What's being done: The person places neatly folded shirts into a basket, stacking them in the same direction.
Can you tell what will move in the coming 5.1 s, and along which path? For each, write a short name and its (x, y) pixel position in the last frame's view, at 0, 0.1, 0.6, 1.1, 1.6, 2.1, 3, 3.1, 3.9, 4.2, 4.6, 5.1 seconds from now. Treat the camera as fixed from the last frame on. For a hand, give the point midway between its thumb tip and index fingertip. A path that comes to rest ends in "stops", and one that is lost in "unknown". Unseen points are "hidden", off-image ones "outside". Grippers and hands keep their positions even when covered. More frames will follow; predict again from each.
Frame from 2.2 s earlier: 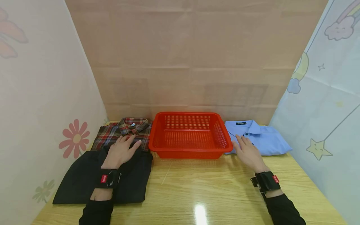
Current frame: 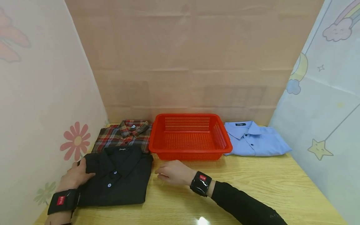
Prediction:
folded black shirt: (112, 175) (112, 175) (112, 175) (112, 175) (111, 174) (110, 165) (139, 143) (143, 142) (161, 135) (170, 131) (182, 126) (188, 129)
right hand: (159, 178) (158, 178) (151, 178) (142, 171) (138, 167) (138, 157) (166, 139) (170, 138) (187, 131) (195, 127) (206, 123) (211, 127)

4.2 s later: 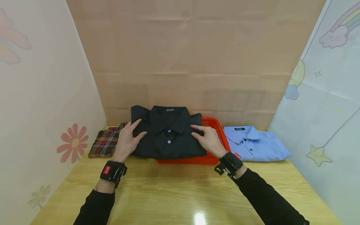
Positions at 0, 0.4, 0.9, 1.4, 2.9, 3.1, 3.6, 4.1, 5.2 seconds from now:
folded black shirt: (169, 134) (181, 129) (187, 132) (189, 136) (189, 141) stops
left hand: (145, 126) (158, 126) (167, 130) (170, 136) (170, 140) (169, 143) (169, 150) (168, 151) (158, 142)
right hand: (194, 130) (205, 126) (210, 131) (211, 135) (211, 144) (212, 145) (209, 151) (209, 153) (202, 138)

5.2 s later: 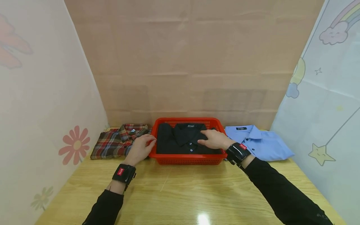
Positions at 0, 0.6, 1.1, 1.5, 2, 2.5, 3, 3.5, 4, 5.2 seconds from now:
folded red plaid shirt: (122, 142) (122, 142) (122, 142) (122, 142) (122, 141) (121, 144) (119, 151) (119, 152) (119, 152) (121, 155)
left hand: (158, 143) (152, 143) (148, 143) (138, 148) (134, 152) (129, 155) (126, 158) (122, 156) (103, 157) (101, 159)
right hand: (202, 138) (192, 138) (176, 139) (160, 146) (144, 157) (136, 167) (139, 168) (139, 171) (144, 165) (144, 161)

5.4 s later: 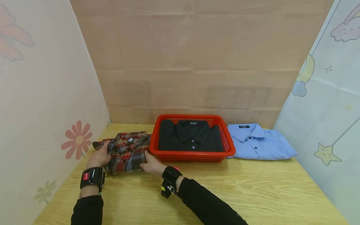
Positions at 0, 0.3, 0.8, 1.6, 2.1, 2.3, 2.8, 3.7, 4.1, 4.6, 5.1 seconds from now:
folded red plaid shirt: (123, 153) (122, 153) (121, 148) (125, 141) (128, 137) (132, 136) (141, 134) (149, 130) (156, 130) (167, 131) (176, 130)
left hand: (108, 151) (109, 153) (106, 150) (108, 140) (112, 136) (114, 134) (122, 131) (129, 127) (136, 127) (150, 130) (159, 132)
right hand: (143, 158) (137, 155) (134, 151) (137, 142) (141, 138) (144, 136) (153, 140) (168, 135) (177, 132) (189, 130) (198, 129)

